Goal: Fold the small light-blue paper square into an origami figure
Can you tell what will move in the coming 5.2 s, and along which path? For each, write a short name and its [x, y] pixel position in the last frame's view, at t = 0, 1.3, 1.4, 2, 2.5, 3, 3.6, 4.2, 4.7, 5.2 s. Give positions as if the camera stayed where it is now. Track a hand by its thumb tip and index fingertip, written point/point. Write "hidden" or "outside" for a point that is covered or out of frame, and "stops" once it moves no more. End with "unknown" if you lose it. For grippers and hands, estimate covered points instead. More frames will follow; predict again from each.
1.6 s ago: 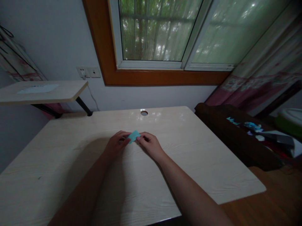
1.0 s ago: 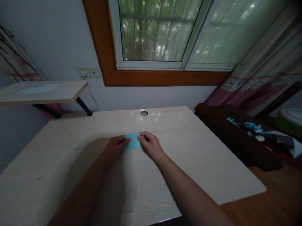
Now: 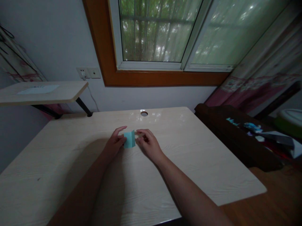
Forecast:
left hand: [127, 138]/[127, 128] [130, 140]/[130, 135] [130, 140]/[130, 134] [130, 141]/[130, 137] [130, 140]/[130, 137] [129, 139]/[129, 138] [130, 139]/[130, 138] [130, 141]/[132, 141] [130, 142]/[132, 142] [131, 143]/[132, 144]
right hand: [140, 138]/[137, 133] [136, 142]/[137, 130] [136, 142]/[136, 131] [136, 141]/[137, 133] [136, 141]/[136, 137] [138, 139]/[137, 138] [137, 141]/[135, 141] [137, 142]/[134, 141] [137, 142]/[133, 142] [137, 143]/[134, 144]

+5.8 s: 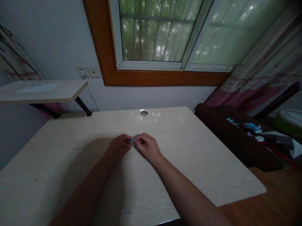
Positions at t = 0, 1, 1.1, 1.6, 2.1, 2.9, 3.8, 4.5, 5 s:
right hand: [135, 142]/[135, 142] [135, 141]/[135, 142] [135, 141]/[135, 142] [135, 142]/[135, 141] [135, 141]/[136, 137] [136, 140]/[138, 134] [134, 142]/[137, 135] [135, 142]/[137, 134] [135, 142]/[134, 140]

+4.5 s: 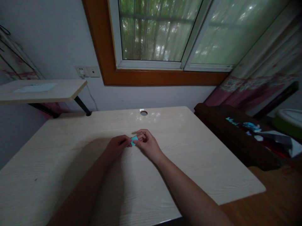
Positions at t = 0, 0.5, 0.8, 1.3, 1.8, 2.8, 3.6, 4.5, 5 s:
left hand: [131, 141]/[131, 145] [131, 142]/[129, 144] [131, 143]/[129, 145] [132, 142]/[130, 143] [130, 140]/[130, 141] [131, 140]/[129, 140] [131, 139]/[128, 135] [129, 139]/[126, 137] [130, 138]/[131, 137]
right hand: [135, 142]/[137, 133] [135, 141]/[134, 139] [134, 141]/[133, 141] stops

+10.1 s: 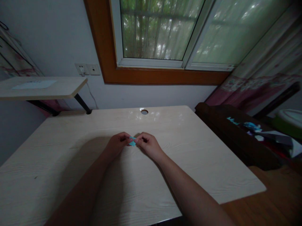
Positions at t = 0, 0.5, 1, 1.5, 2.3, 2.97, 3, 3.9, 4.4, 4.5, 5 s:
left hand: [133, 140]/[132, 141] [132, 139]/[132, 141] [131, 139]/[130, 141] [130, 137]/[130, 139] [132, 138]/[131, 141] [132, 138]/[132, 133] [132, 138]/[132, 134] [133, 139]/[133, 141] [132, 138]/[132, 139] stops
right hand: [135, 140]/[137, 143] [136, 139]/[137, 143] [133, 141]/[135, 145] [136, 139]/[136, 142] [136, 140]/[135, 142] [137, 137]/[136, 139] [137, 137]/[136, 139] [136, 138]/[135, 140] [137, 138]/[136, 139] [137, 138]/[136, 139] [141, 134]/[139, 136]

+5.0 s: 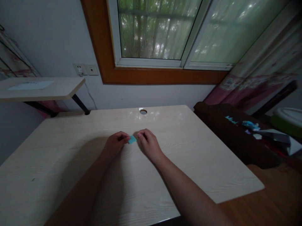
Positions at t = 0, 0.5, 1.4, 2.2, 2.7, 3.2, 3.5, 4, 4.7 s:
left hand: [130, 138]/[129, 139] [130, 138]/[129, 134] [130, 137]/[131, 140] [128, 134]/[128, 133] [127, 134]/[128, 133] [128, 134]/[129, 134] stops
right hand: [139, 134]/[138, 136] [136, 138]/[134, 140] [136, 138]/[135, 140] [137, 137]/[135, 139] [136, 137]/[135, 137] [136, 140]/[135, 134] stops

